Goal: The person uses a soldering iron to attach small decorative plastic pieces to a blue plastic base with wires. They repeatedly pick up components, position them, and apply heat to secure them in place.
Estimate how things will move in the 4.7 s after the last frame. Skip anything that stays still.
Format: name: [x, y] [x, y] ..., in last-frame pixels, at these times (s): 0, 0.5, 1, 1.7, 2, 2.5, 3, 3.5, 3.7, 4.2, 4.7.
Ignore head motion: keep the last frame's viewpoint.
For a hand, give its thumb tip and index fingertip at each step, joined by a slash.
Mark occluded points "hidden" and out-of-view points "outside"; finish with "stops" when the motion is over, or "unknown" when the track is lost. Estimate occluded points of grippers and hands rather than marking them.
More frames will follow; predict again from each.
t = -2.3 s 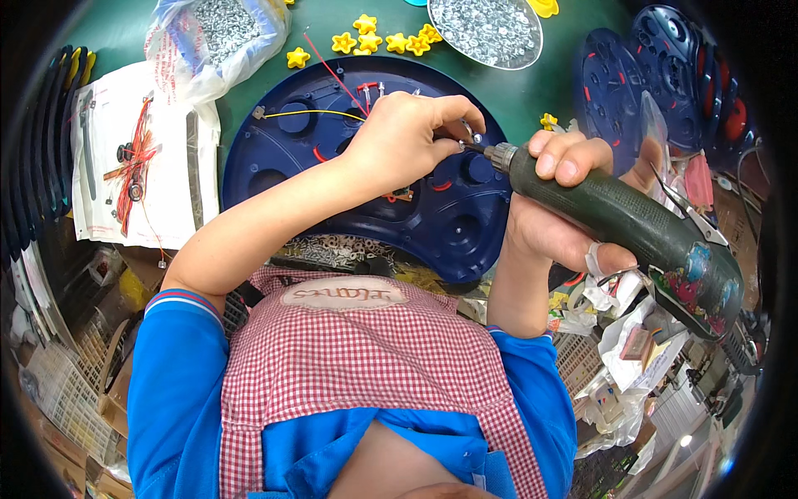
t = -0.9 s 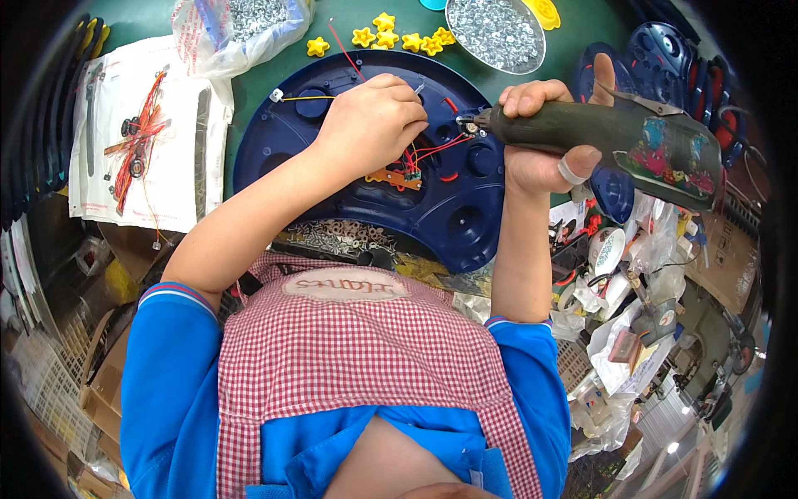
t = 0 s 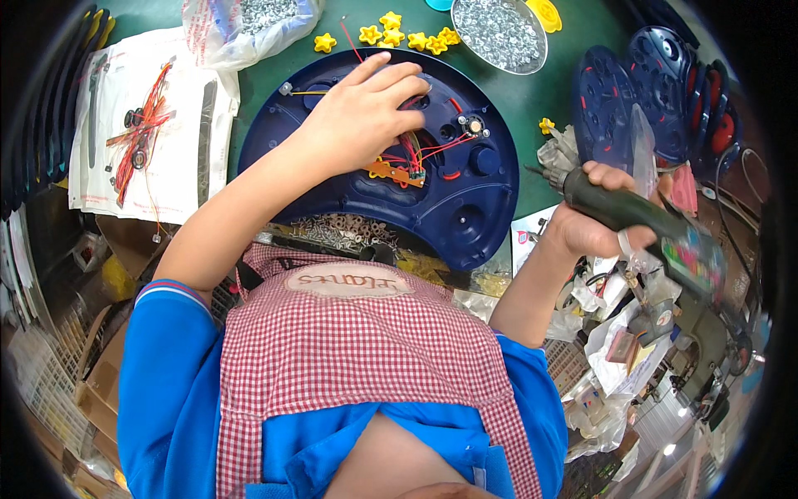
dark green electric screwdriver: [642, 227] [610, 222] stops
left hand: [398, 120]/[412, 116] [414, 153]/[430, 125] [424, 134]/[424, 135] [408, 123]/[408, 115] [384, 119]/[381, 111] [375, 121]/[376, 82] [376, 126]/[380, 104] [375, 120]/[377, 105] [376, 119]/[377, 104] [385, 112]/[401, 89] [371, 121]/[372, 111]
right hand: [647, 245]/[645, 167] [415, 160]/[423, 142] [475, 114]/[478, 112] [442, 116]/[423, 97] [405, 113]/[394, 100] [399, 109]/[388, 99] [438, 107]/[427, 90] [433, 98]/[422, 91] [431, 104]/[422, 95] [454, 129]/[450, 117] [456, 135]/[454, 116]

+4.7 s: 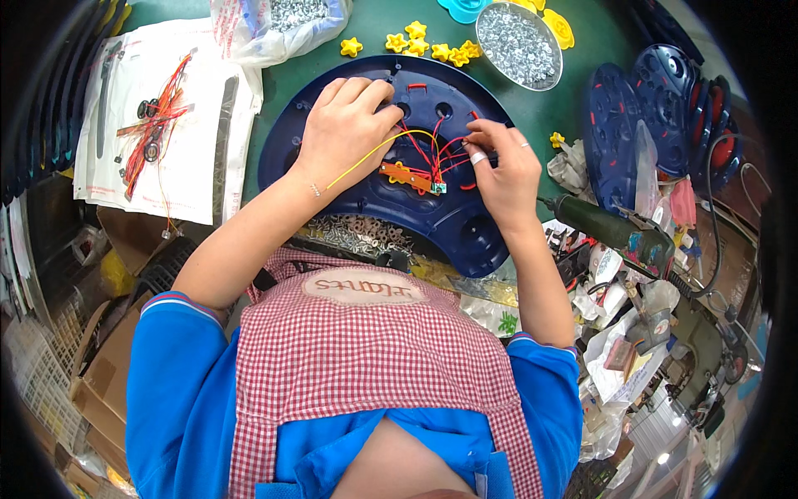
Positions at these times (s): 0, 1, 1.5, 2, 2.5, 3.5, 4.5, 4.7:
navy blue curved plastic base: [397, 152] [408, 140] hidden hidden hidden hidden hidden hidden
light blue plastic flower: hidden outside outside outside outside [345, 142] stops
yellow plastic flower: [561, 30] [561, 30] [561, 30] [561, 30] [561, 30] [568, 12] [542, 202] [542, 202]
navy blue curved plastic base: [612, 135] [612, 135] [612, 135] [612, 135] [612, 135] [612, 135] [638, 72] [561, 60]
left hand: [391, 127]/[392, 117] [302, 211]/[310, 199] unknown
right hand: [472, 144]/[472, 126] [531, 150]/[530, 135] [513, 109]/[501, 100] [503, 99]/[493, 91] [559, 63]/[560, 55] [584, 18]/[595, 16] [603, 114]/[624, 105] [579, 150]/[627, 133]

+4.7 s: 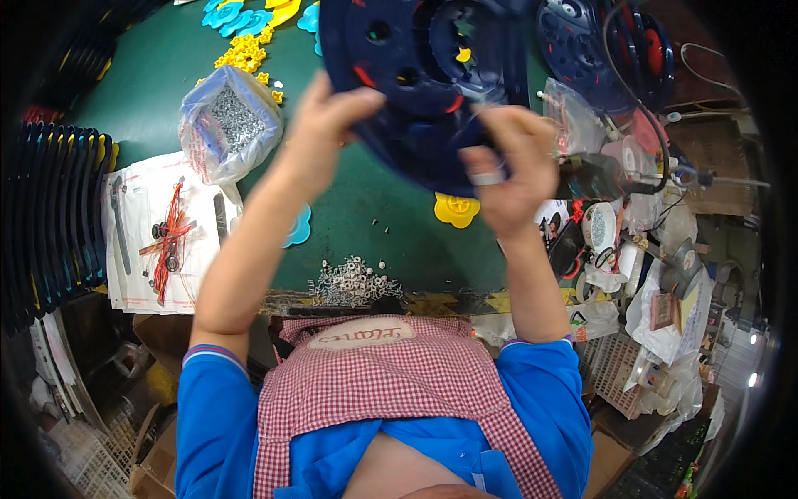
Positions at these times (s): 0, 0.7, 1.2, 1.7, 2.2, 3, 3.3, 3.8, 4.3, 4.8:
navy blue curved plastic base: [426, 81] [378, 162] [374, 161] [370, 181] [365, 180] [370, 192] stops
small red plastic star: hidden hidden hidden hidden hidden hidden hidden [576, 214] [385, 217] [384, 216]
left hand: [373, 89]/[366, 67] [268, 188]/[263, 163] [273, 190]/[262, 158] [268, 204]/[258, 186] [266, 200]/[255, 185] [281, 93]/[283, 87] [353, 225]/[362, 203] [365, 222]/[365, 209] [360, 216]/[354, 203] [363, 217]/[366, 207]
right hand: [472, 144]/[499, 104] [476, 213]/[493, 168] [470, 206]/[488, 171] [468, 223]/[485, 186] [465, 224]/[483, 186] [506, 208]/[504, 206] [578, 210]/[583, 204] [582, 205]/[590, 198] [396, 223]/[393, 204] [392, 219]/[387, 207]

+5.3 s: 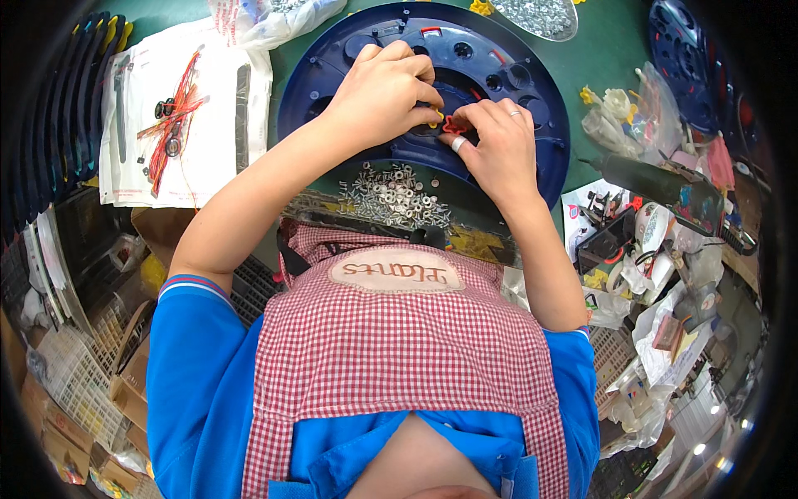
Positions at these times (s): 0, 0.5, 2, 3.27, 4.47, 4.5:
red and yellow wire harness with orange circuit board: hidden hidden hidden [176, 110] [284, 51] [290, 55]
left hand: [428, 118]/[430, 103] [432, 117]/[433, 101] [422, 111]/[421, 105] [189, 105]/[187, 95] [156, 4]/outside outside
right hand: [453, 138]/[460, 123] [451, 195]/[444, 187] [466, 127]/[469, 122] [588, 167]/[595, 155] [329, 76]/[321, 54] [346, 72]/[336, 57]

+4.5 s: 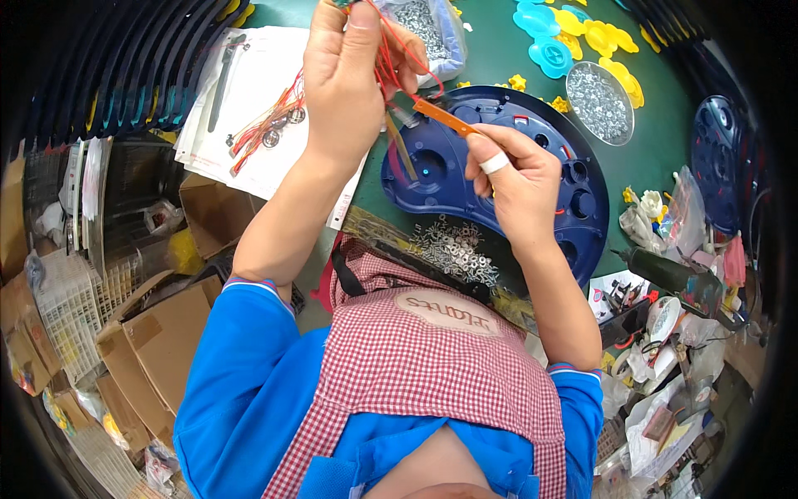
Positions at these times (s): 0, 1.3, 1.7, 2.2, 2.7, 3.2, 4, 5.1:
dark green electric screwdriver: [673, 277] [682, 304] [595, 301] [614, 306] [627, 314] [637, 283] [630, 250] [625, 237]
red and yellow wire harness with orange circuit board: [430, 110] [516, 188] [504, 212] [488, 239] [505, 210] [523, 207] [545, 172] [514, 199]
left hand: [351, 13]/[396, 25] [497, 190]/[499, 183] [496, 208]/[500, 199] [482, 260]/[488, 251] [494, 233]/[491, 224] [505, 225]/[507, 216] [529, 202]/[533, 194] [493, 193]/[493, 189]
right hand: [464, 138]/[457, 122] [673, 317]/[679, 276] [570, 341]/[593, 229] [609, 369]/[630, 238] [619, 375]/[659, 246] [628, 346]/[656, 203] [573, 260]/[586, 183] [574, 211]/[613, 154]

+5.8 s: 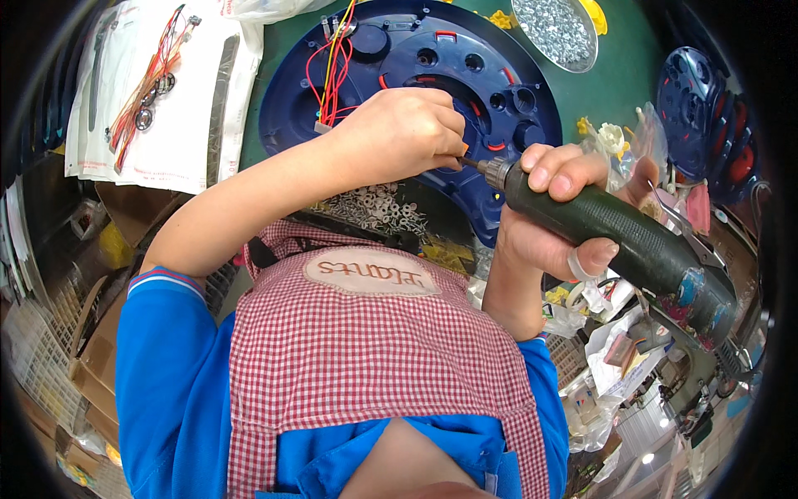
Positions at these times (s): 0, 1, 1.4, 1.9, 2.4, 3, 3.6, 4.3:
dark green electric screwdriver: [617, 237] [597, 230] [605, 232] [588, 176] [557, 123] [568, 100] [463, 142] [427, 106]
red and yellow wire harness with orange circuit board: [455, 146] [445, 141] [434, 136] [415, 130] [399, 129] [379, 128] stops
left hand: [446, 164]/[453, 149] [444, 134]/[444, 120] [421, 179]/[424, 158] [399, 176]/[403, 121] [397, 167]/[393, 125] outside [342, 145]/[339, 124] [293, 17]/outside
right hand: [613, 289]/[656, 159] [564, 235]/[601, 125] [603, 302]/[640, 141] [535, 185]/[590, 59] [472, 132]/[522, 15] [519, 109]/outside [465, 260]/outside [356, 151]/outside

